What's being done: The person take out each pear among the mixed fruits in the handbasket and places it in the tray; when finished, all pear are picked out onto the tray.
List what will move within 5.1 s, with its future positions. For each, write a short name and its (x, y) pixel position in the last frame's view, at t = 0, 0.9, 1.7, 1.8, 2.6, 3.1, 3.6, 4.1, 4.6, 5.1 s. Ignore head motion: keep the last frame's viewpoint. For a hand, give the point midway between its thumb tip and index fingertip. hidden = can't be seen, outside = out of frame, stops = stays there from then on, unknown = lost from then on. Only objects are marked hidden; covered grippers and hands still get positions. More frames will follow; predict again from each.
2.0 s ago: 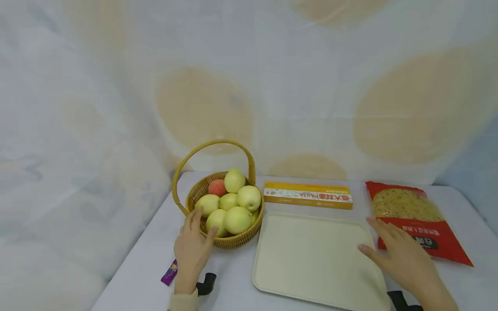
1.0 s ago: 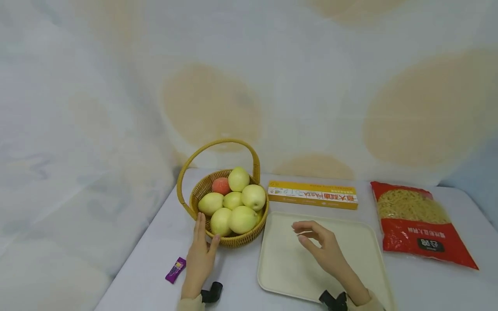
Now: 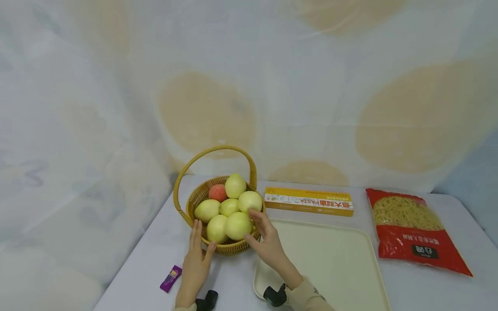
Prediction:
pale yellow pear: (238, 225) (235, 228) (249, 220) (256, 217) (280, 221) (281, 225) (276, 224) stops
right hand: (248, 223) (229, 226) (250, 215) (257, 213) (283, 213) (280, 219) (279, 221) (278, 220) (278, 219) (276, 209)

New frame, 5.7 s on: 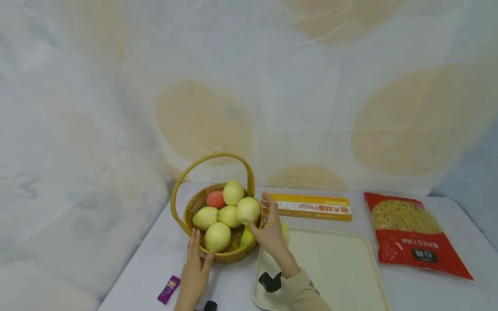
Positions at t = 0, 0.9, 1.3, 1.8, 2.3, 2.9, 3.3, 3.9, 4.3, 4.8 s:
pale yellow pear: (247, 211) (246, 209) (235, 224) (235, 222) (241, 219) (247, 220) (271, 212) (293, 216) (304, 218) (303, 226)
right hand: (257, 206) (244, 206) (231, 222) (229, 219) (237, 210) (247, 210) (273, 202) (296, 205) (308, 208) (301, 215)

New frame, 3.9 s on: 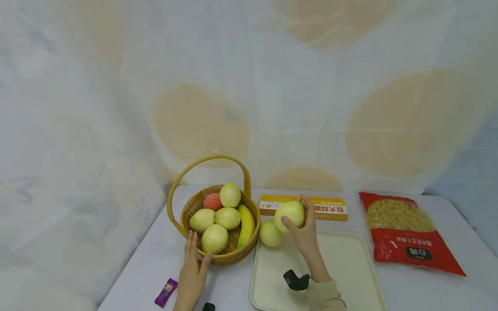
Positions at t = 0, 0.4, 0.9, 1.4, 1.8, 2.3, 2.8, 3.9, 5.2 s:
pale yellow pear: (289, 216) (300, 218) (299, 226) (297, 230) (297, 233) stops
right hand: (292, 206) (304, 208) (298, 215) (294, 219) (296, 217) (296, 212) (283, 215) (226, 228) (210, 245)

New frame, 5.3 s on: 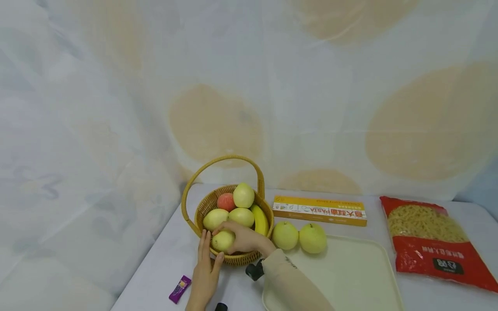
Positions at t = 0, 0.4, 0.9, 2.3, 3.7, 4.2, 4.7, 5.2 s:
pale yellow pear: (223, 240) (222, 238) (231, 233) (310, 211) (340, 234) (340, 237) (341, 241) (345, 244)
right hand: (221, 244) (219, 237) (235, 225) (317, 205) (344, 223) (343, 226) (343, 227) (350, 226)

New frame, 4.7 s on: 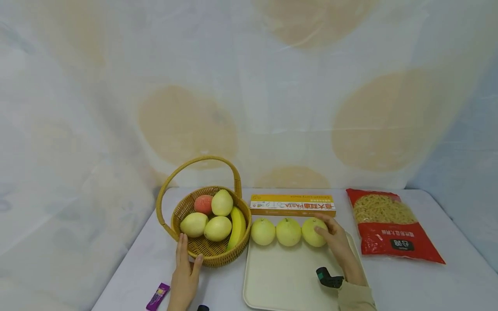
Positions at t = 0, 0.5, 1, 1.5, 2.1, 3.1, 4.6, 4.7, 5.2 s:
right hand: (316, 219) (322, 217) (329, 211) (318, 205) (271, 219) (226, 223) (210, 228) (208, 230) (205, 232)

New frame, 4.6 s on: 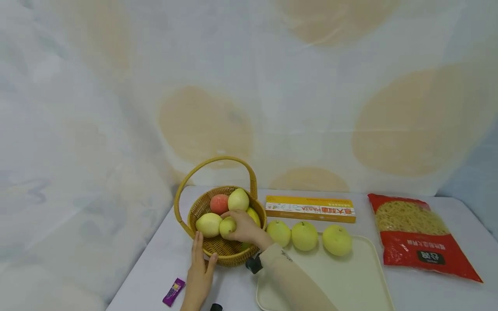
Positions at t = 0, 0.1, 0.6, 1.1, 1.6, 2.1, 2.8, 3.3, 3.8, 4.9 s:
pale yellow pear: (230, 227) (228, 229) (225, 235) (226, 229) (240, 221) (265, 210) (312, 205) (355, 216) (368, 236) (364, 243)
right hand: (225, 227) (223, 230) (220, 232) (222, 227) (235, 217) (262, 206) (309, 200) (352, 207) (364, 225) (368, 228)

